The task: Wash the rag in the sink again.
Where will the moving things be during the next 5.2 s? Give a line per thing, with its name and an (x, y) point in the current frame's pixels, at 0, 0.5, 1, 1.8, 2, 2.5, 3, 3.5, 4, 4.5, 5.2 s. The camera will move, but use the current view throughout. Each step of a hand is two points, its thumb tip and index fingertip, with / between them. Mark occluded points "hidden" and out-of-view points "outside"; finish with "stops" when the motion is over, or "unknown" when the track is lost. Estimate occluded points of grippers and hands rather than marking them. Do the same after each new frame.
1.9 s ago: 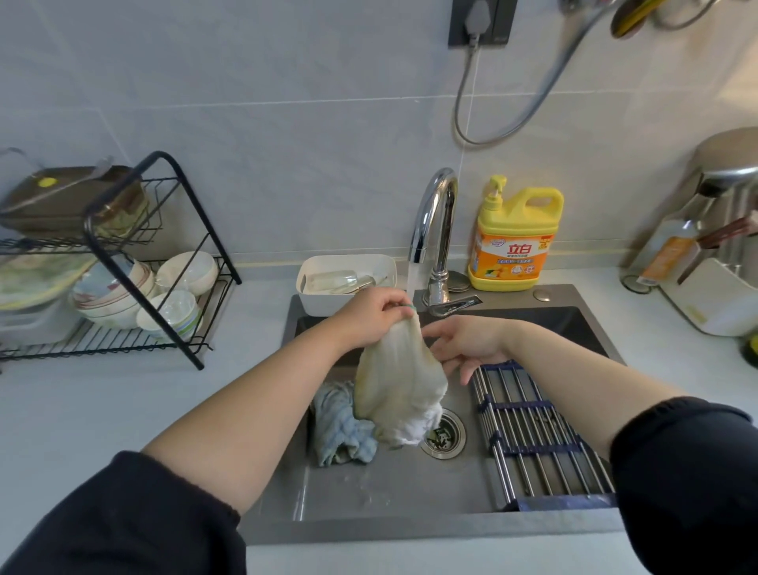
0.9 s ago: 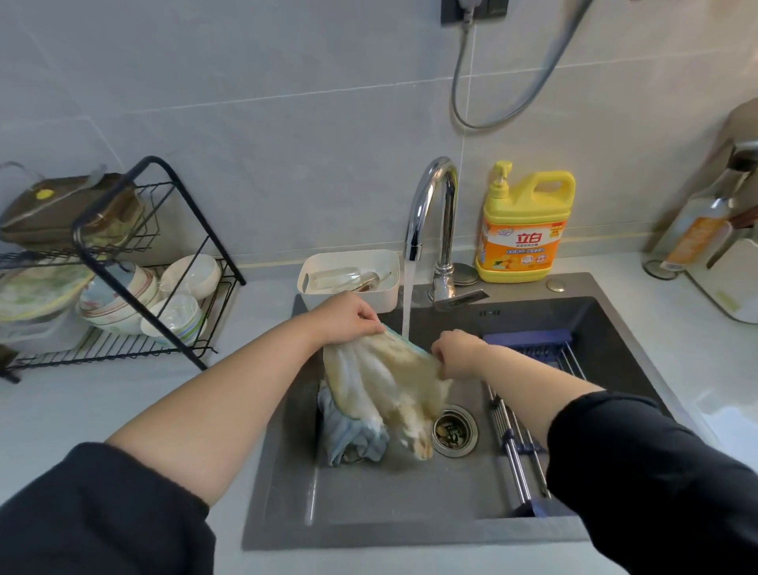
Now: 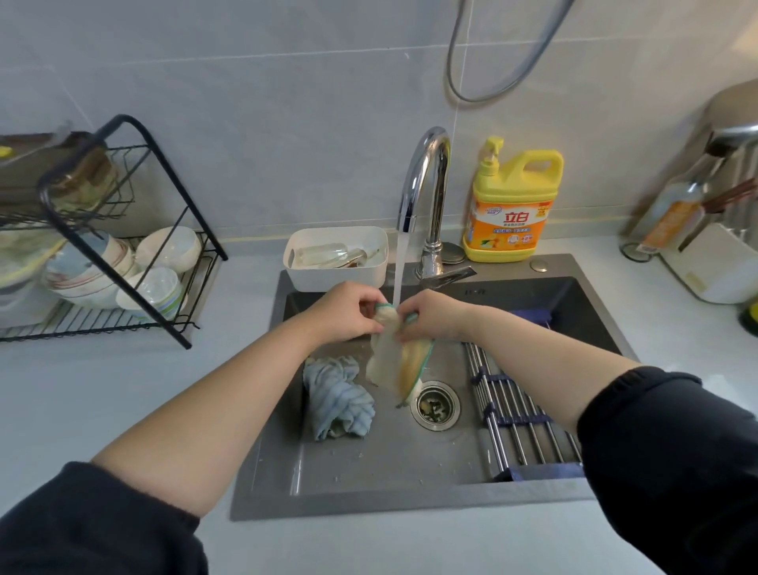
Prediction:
white rag with teal trim: (398, 353) (391, 318) (396, 320) (405, 326) (409, 330) (401, 320) (394, 333) (391, 320) (408, 347) (406, 330) (398, 355)
left hand: (385, 329)/(390, 314) (423, 344)/(420, 331) (407, 300)/(407, 301) (407, 291)/(417, 286) (399, 300)/(412, 293) (399, 294)/(405, 322) (383, 288)/(386, 290) (390, 275)/(387, 283) (369, 284)/(377, 292) (332, 269)/(344, 282) (362, 309)/(365, 304)
right hand: (394, 337)/(387, 327) (404, 300)/(401, 293) (432, 355)/(417, 354) (378, 342)/(386, 331) (400, 341)/(406, 332) (395, 326)/(411, 336) (442, 323)/(437, 335) (407, 316)/(410, 328) (439, 358)/(440, 354) (451, 312)/(465, 320) (400, 307)/(402, 306)

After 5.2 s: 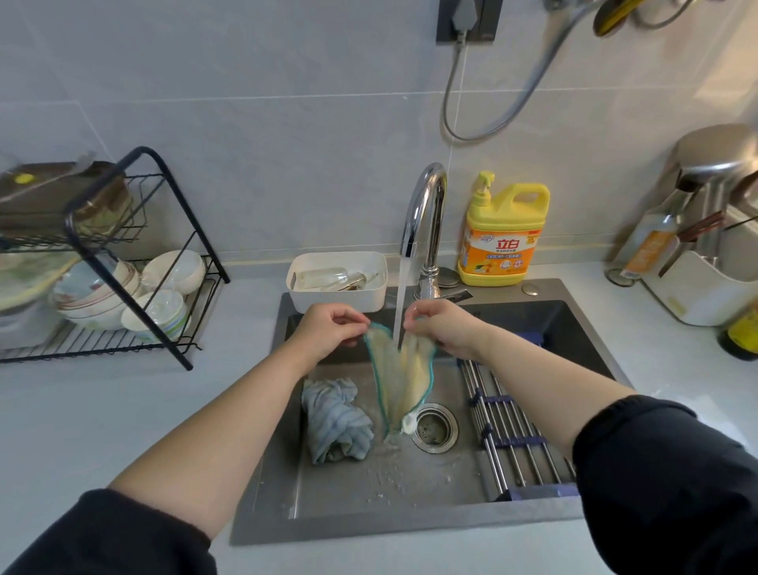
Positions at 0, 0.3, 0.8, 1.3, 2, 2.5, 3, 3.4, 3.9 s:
white rag with teal trim: (400, 375) (406, 379) (403, 325) (407, 328) (399, 341) (402, 348) (408, 347) (393, 347) (404, 359)
left hand: (365, 330)/(368, 325) (380, 326)/(384, 322) (425, 363)/(422, 345) (410, 298)/(412, 306) (409, 306)/(407, 312) (395, 319)/(397, 323) (377, 340)/(384, 333) (361, 330)/(367, 324) (393, 315)/(410, 302)
right hand: (402, 328)/(404, 327) (399, 357)/(388, 338) (416, 293)/(415, 286) (446, 364)/(429, 355) (385, 373)/(394, 363) (414, 354)/(409, 350) (434, 329)/(431, 340) (470, 267)/(460, 291) (422, 347)/(377, 379)

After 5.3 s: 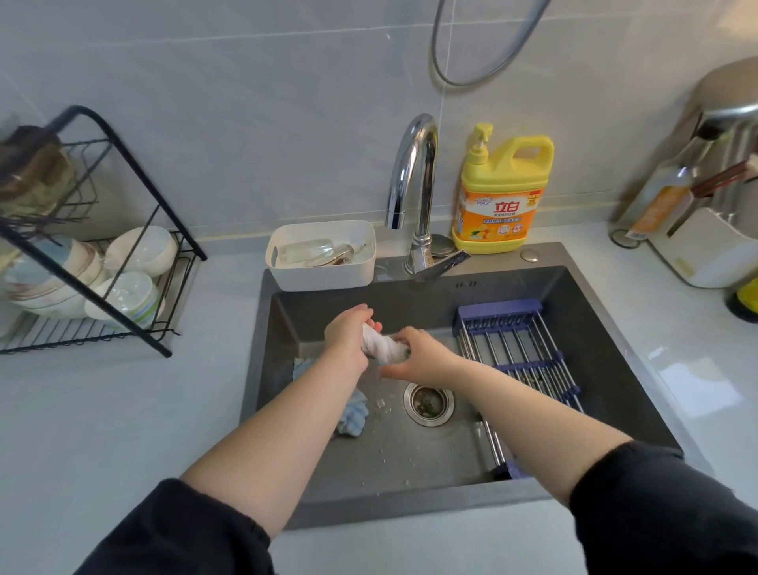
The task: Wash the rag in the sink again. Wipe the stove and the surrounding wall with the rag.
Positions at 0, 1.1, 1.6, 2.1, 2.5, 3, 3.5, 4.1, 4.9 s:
white rag with teal trim: (383, 346) (377, 345) (374, 394) (359, 417) (417, 391) outside hidden hidden hidden
left hand: (372, 313)/(372, 307) (354, 322)/(371, 305) (353, 362)/(360, 361) (347, 378)/(361, 373) (425, 369)/(411, 365) outside unknown
right hand: (381, 363)/(397, 340) (388, 354)/(397, 354) (389, 398)/(388, 396) (372, 420)/(374, 418) (411, 413)/(427, 410) outside unknown

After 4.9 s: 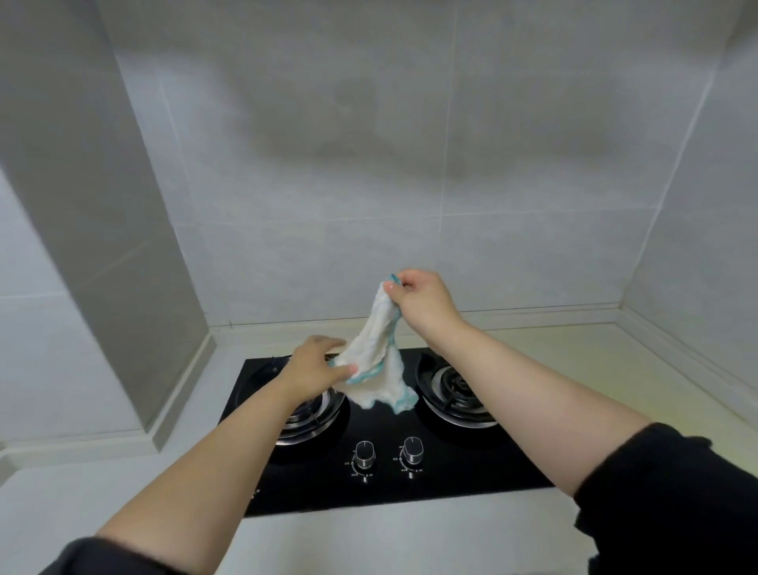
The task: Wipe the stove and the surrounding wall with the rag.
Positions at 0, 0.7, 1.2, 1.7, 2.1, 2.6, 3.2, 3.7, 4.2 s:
white rag with teal trim: (377, 358) (311, 389) (329, 361) (299, 377) (327, 402) (313, 374) (291, 380) (256, 353) (227, 367)
left hand: (355, 370)/(353, 354) (318, 344)/(286, 350) (291, 310)/(298, 308) (241, 327)/(243, 329) (256, 373)/(265, 360) (277, 349)/(283, 363) (220, 386)/(233, 383) (214, 410)/(219, 402) (220, 398)/(213, 382)
right hand: (386, 281)/(391, 300) (362, 369)/(369, 364) (390, 309)/(367, 314) (360, 359)/(354, 351) (340, 348)/(342, 352) (338, 357)/(335, 364) (297, 363)/(289, 363) (260, 351)/(255, 342) (222, 369)/(228, 357)

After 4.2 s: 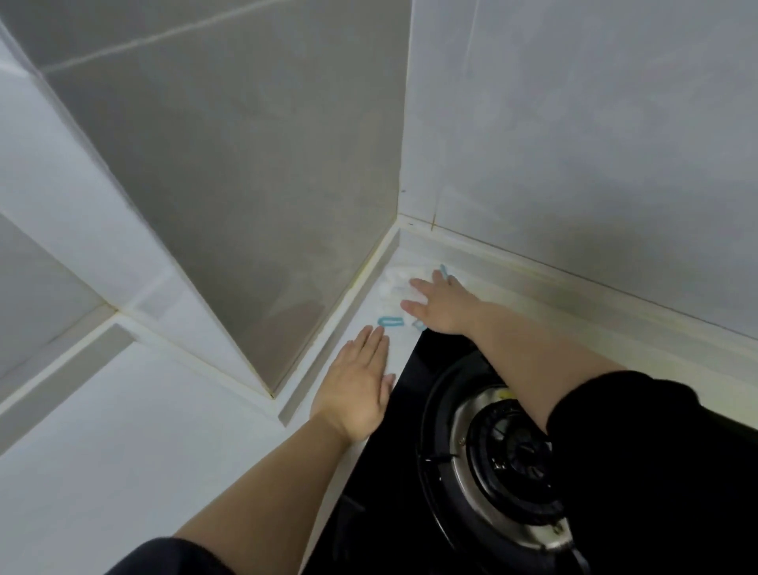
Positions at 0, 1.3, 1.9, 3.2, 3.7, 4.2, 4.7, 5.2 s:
white rag with teal trim: (409, 296) (381, 253) (333, 319) (328, 407) (505, 288) (425, 284) (467, 290) (525, 312)
left hand: (390, 366)/(385, 326) (368, 381)/(373, 337) (299, 472)/(314, 443) (266, 488)/(281, 451) (397, 349)/(405, 318) (405, 333)/(402, 296) (406, 332)/(405, 295) (410, 329)/(410, 291)
right hand: (402, 302)/(413, 277) (390, 250)/(394, 234) (335, 327)/(341, 299) (352, 404)/(331, 413) (518, 283)/(501, 282) (433, 286)/(422, 285) (470, 296)/(462, 282) (521, 323)/(521, 332)

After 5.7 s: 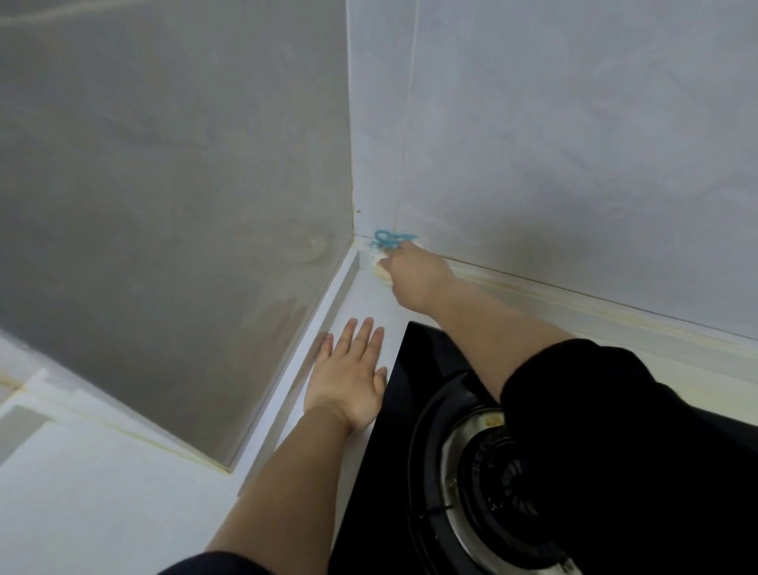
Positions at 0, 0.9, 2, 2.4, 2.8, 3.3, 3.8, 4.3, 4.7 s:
white rag with teal trim: (388, 253) (541, 300) (441, 313) (428, 311) (546, 340) (550, 338) (503, 325) (469, 281) (616, 320)
left hand: (381, 361)/(378, 319) (383, 361)/(384, 320) (382, 361)/(382, 319) (383, 359)/(383, 318) (388, 356)/(382, 320) (442, 335)/(442, 305) stops
right hand: (401, 276)/(384, 260) (556, 317)/(550, 312) (446, 321)/(435, 320) (435, 322)/(425, 320) (556, 359)/(530, 337) (564, 359)/(534, 341) (509, 345)/(480, 334) (489, 295)/(464, 276) (632, 343)/(614, 316)

